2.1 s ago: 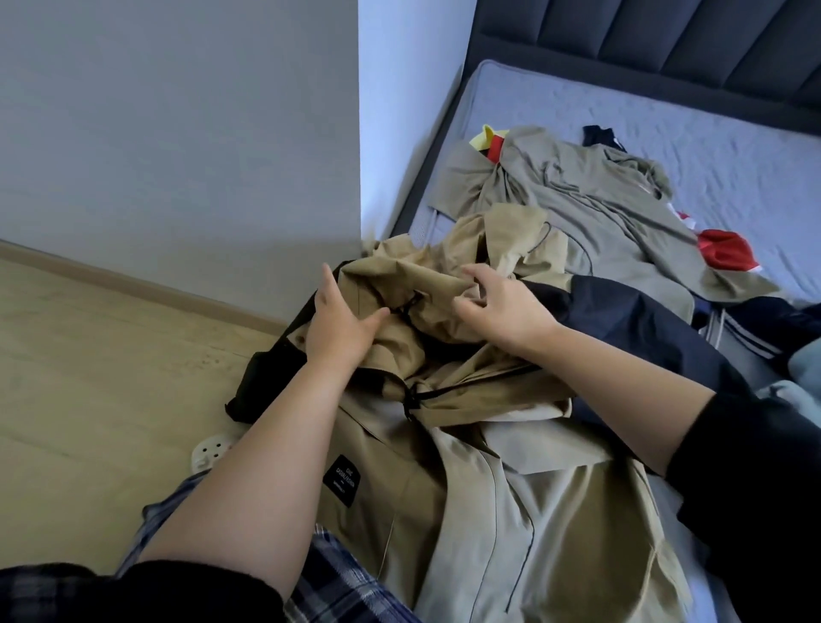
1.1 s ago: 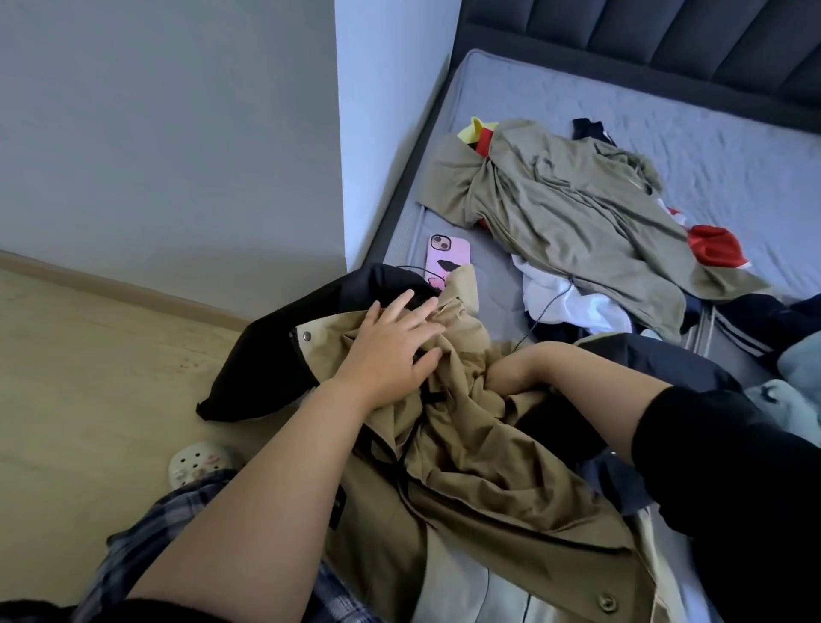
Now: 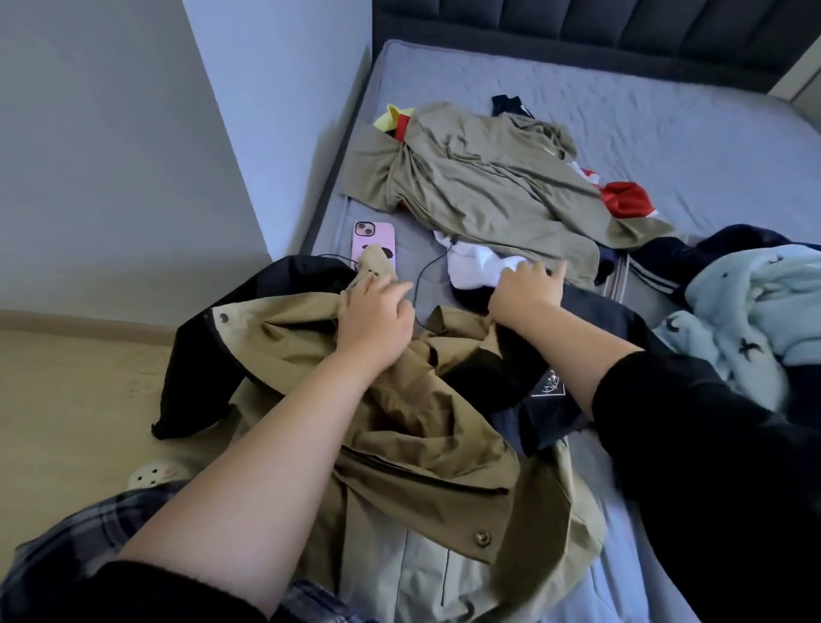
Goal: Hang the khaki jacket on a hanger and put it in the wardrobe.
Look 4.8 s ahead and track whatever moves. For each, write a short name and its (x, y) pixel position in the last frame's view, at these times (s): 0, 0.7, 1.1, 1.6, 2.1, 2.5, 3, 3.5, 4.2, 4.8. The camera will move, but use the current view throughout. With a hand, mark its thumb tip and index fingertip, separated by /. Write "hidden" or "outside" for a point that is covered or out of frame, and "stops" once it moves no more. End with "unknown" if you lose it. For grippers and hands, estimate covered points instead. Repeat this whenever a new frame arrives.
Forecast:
khaki and black jacket: (410, 430) (434, 452) (423, 447) (406, 447) (386, 446) (394, 450) (376, 445) (376, 445) (376, 445) (284, 444)
white wire hanger: hidden (614, 303) (626, 299) (611, 283) (539, 311) (547, 314) (516, 312) (418, 313) (361, 258) (317, 236)
left hand: (400, 297)/(411, 279) (533, 362)/(527, 338) (522, 363)/(508, 344) (432, 295)/(439, 295) (342, 302)/(356, 304) (404, 309)/(412, 314) (363, 280)/(382, 285) (225, 277)/(249, 288) (136, 296)/(188, 309) (137, 232)/(170, 228)
right hand: (500, 295)/(509, 279) (584, 339)/(589, 326) (595, 329)/(595, 328) (541, 277)/(541, 285) (441, 312)/(429, 322) (497, 315)/(509, 345) (431, 286)/(453, 326) (438, 301)/(444, 275) (309, 217)/(294, 211) (228, 205)/(231, 209)

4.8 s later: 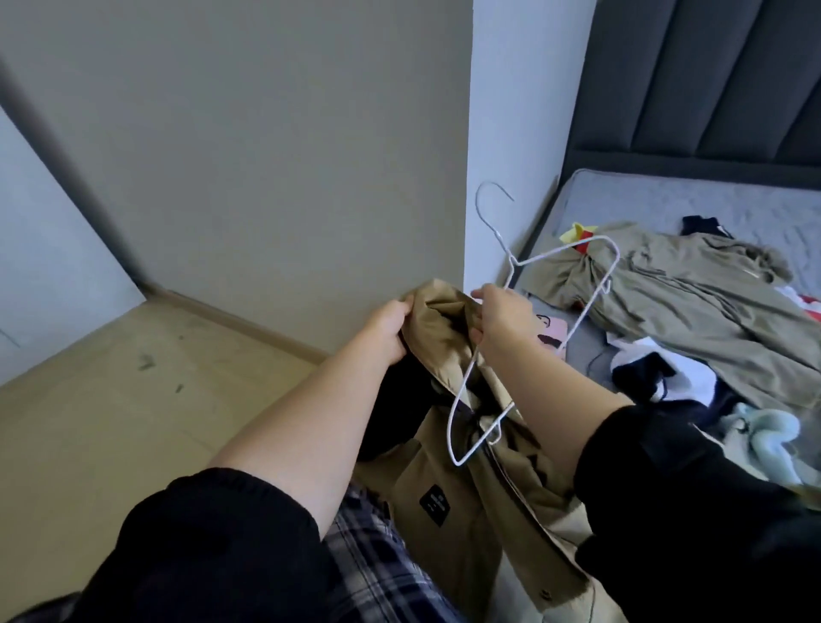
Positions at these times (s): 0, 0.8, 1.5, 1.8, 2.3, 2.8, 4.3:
khaki and black jacket: (468, 469) outside outside outside outside outside outside
white wire hanger: (526, 321) outside outside outside outside outside outside
left hand: (415, 302)/(432, 302) outside outside outside outside outside outside
right hand: (474, 294)/(474, 296) outside outside outside outside outside outside

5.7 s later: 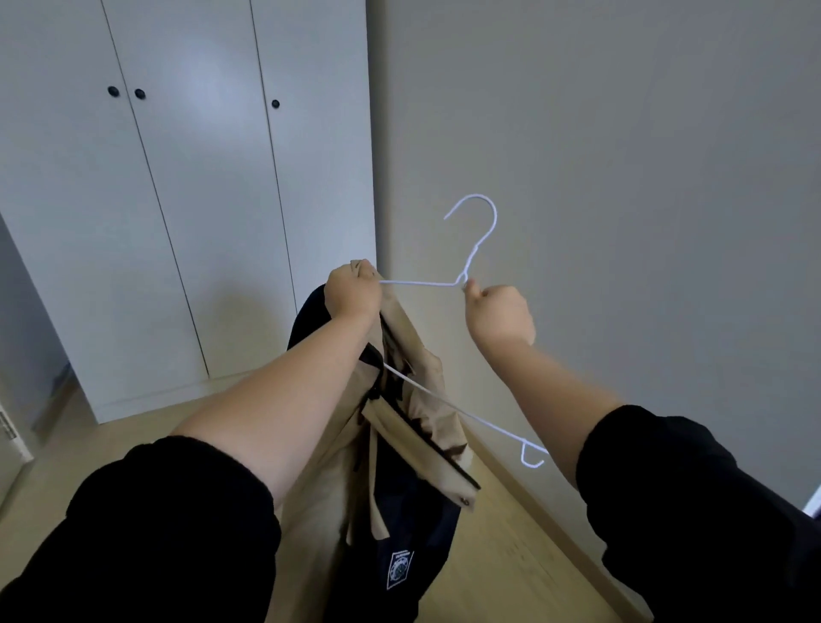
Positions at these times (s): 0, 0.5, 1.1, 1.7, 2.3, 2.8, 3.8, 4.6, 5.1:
khaki and black jacket: (378, 462) (396, 466) (399, 443) (378, 462) (386, 472) (417, 472) (421, 476) (441, 457) (439, 451)
white wire hanger: (449, 321) (438, 342) (481, 325) (445, 288) (442, 292) (380, 344) (401, 316) (437, 284) (461, 272)
left hand: (359, 269)/(372, 285) (403, 270)/(415, 278) (427, 325)/(425, 261) (401, 278)/(394, 283) (396, 293)/(387, 304) (339, 351)/(336, 352) (360, 338)/(360, 346) (398, 296)/(392, 319) (407, 288)/(388, 306)
right hand: (478, 279)/(483, 318) (439, 335)/(446, 356) (495, 306)/(517, 320) (466, 398)/(471, 391) (466, 448)/(475, 461) (539, 332)/(546, 332) (434, 281)/(432, 295) (488, 289)/(500, 298) (523, 290)/(528, 284)

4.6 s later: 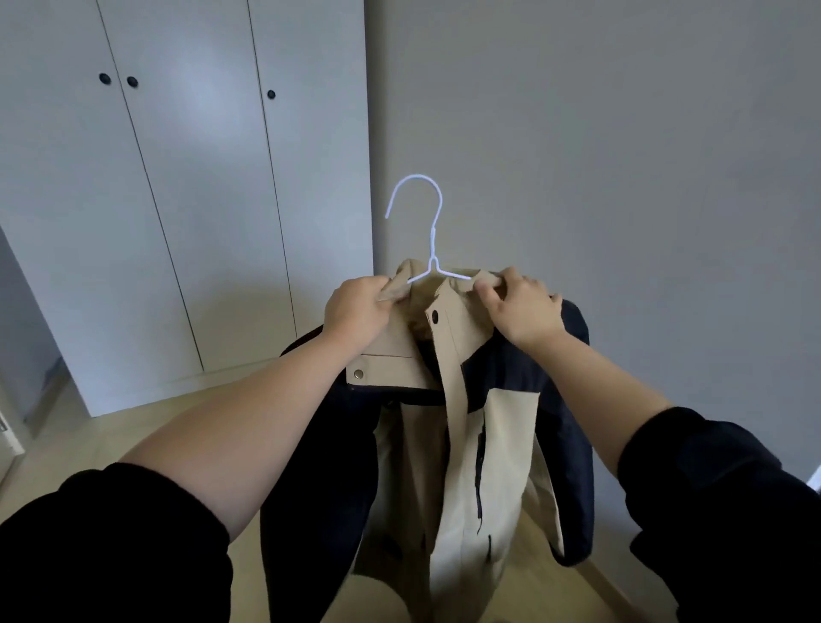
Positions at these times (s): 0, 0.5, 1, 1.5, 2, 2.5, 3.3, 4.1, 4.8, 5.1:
khaki and black jacket: (436, 450) (434, 443) (451, 448) (424, 425) (446, 455) (460, 498) (469, 492) (468, 527) (447, 501) (447, 501)
white wire hanger: (434, 276) (458, 264) (489, 265) (430, 239) (475, 285) (486, 326) (480, 308) (491, 350) (456, 328) (448, 328)
left hand: (395, 288)/(388, 311) (403, 280)/(384, 298) (444, 280)/(415, 294) (383, 251)/(375, 267) (421, 290)/(410, 300) (424, 315)/(418, 332) (443, 309)/(413, 320) (444, 332)/(456, 328) (424, 324)/(408, 339) (414, 322)/(401, 335)
right hand: (485, 281)/(496, 291) (520, 283)/(524, 276) (471, 294)/(489, 318) (552, 345)/(551, 329) (515, 274)/(525, 302) (538, 303)/(535, 315) (497, 301)/(533, 325) (510, 353)/(520, 368) (540, 321)/(557, 328) (563, 348)/(551, 347)

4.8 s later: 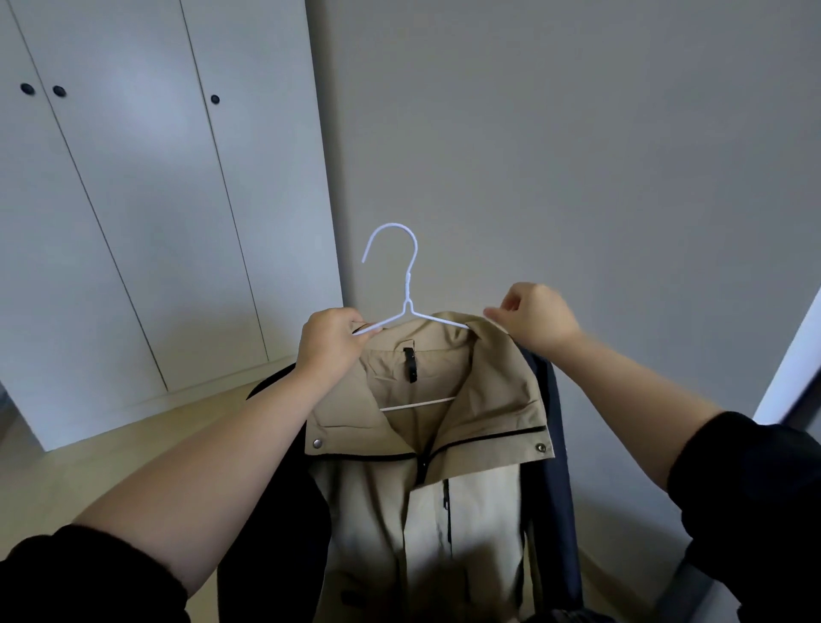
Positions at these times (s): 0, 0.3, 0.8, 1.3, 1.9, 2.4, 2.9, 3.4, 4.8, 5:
khaki and black jacket: (410, 495) (411, 495) (427, 468) (404, 412) (435, 385) (811, 378) outside outside outside outside
white wire hanger: (409, 324) (402, 324) (424, 307) (395, 289) (435, 245) outside outside outside (742, 527) (742, 527)
left hand: (377, 323)/(362, 338) (367, 321)/(355, 335) (394, 327)/(388, 310) (352, 302)/(338, 308) (371, 261)/(370, 262) outside outside (754, 524)/(753, 516) outside outside
right hand: (489, 310)/(504, 316) (513, 334)/(501, 334) (504, 313)/(498, 313) (457, 297)/(450, 295) (517, 258)/(509, 257) outside outside outside outside outside

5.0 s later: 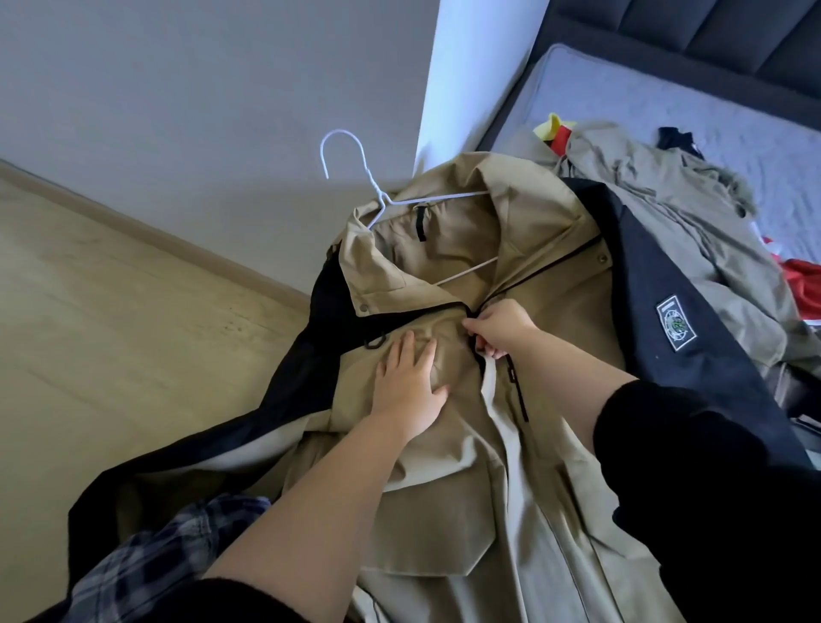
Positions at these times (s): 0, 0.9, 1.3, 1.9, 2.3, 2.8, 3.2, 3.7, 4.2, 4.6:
left hand: (445, 381)/(431, 333) (470, 366)/(455, 385) (462, 367)/(442, 382) (458, 367)/(439, 358) (491, 321)/(454, 332) (489, 297)/(462, 314) (475, 277)/(456, 296) (470, 310)/(450, 320) (452, 322)/(434, 336) (451, 322)/(432, 342)
right hand: (467, 322)/(477, 340) (477, 294)/(484, 306) (470, 265)/(469, 279) (473, 247)/(466, 272) (472, 253)/(474, 280) (478, 249)/(479, 275) (493, 215)/(491, 232) (494, 225)/(489, 241) (492, 224)/(484, 251) (489, 217)/(478, 247)

